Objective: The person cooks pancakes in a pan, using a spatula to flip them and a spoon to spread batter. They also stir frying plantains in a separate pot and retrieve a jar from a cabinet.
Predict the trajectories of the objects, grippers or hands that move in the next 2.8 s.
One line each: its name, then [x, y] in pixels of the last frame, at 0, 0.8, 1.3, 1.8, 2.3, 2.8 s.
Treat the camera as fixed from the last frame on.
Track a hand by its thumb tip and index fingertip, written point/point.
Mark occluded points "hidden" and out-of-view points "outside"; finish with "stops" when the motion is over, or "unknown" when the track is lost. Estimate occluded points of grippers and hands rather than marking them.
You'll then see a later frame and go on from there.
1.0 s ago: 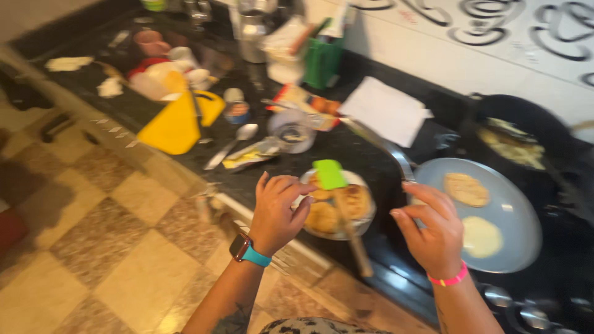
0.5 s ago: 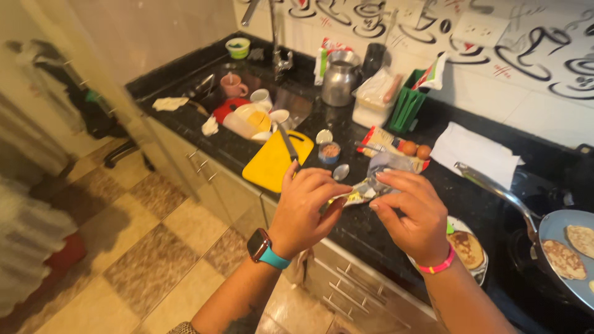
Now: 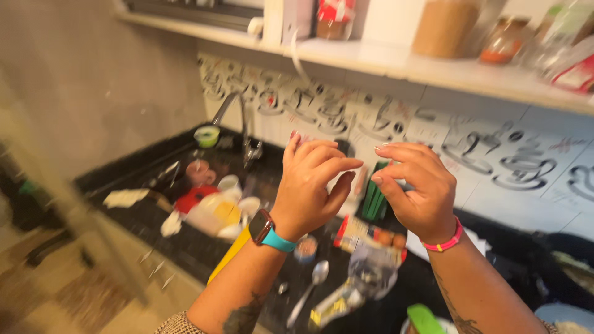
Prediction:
Colcafé coffee jar with red lid: [334, 16] [334, 16] [333, 1] outside [347, 1] [384, 7]
thin white cable: hidden [340, 15] [340, 15] [353, 37] [325, 31] [334, 10]
left hand: [353, 174]/[360, 166] [341, 45]/[342, 33] [343, 53]/[339, 35] [344, 33]/[335, 16] [333, 59]/[333, 54] [334, 57]/[338, 50]
right hand: [375, 172]/[379, 177] [347, 15]/outside outside outside outside outside

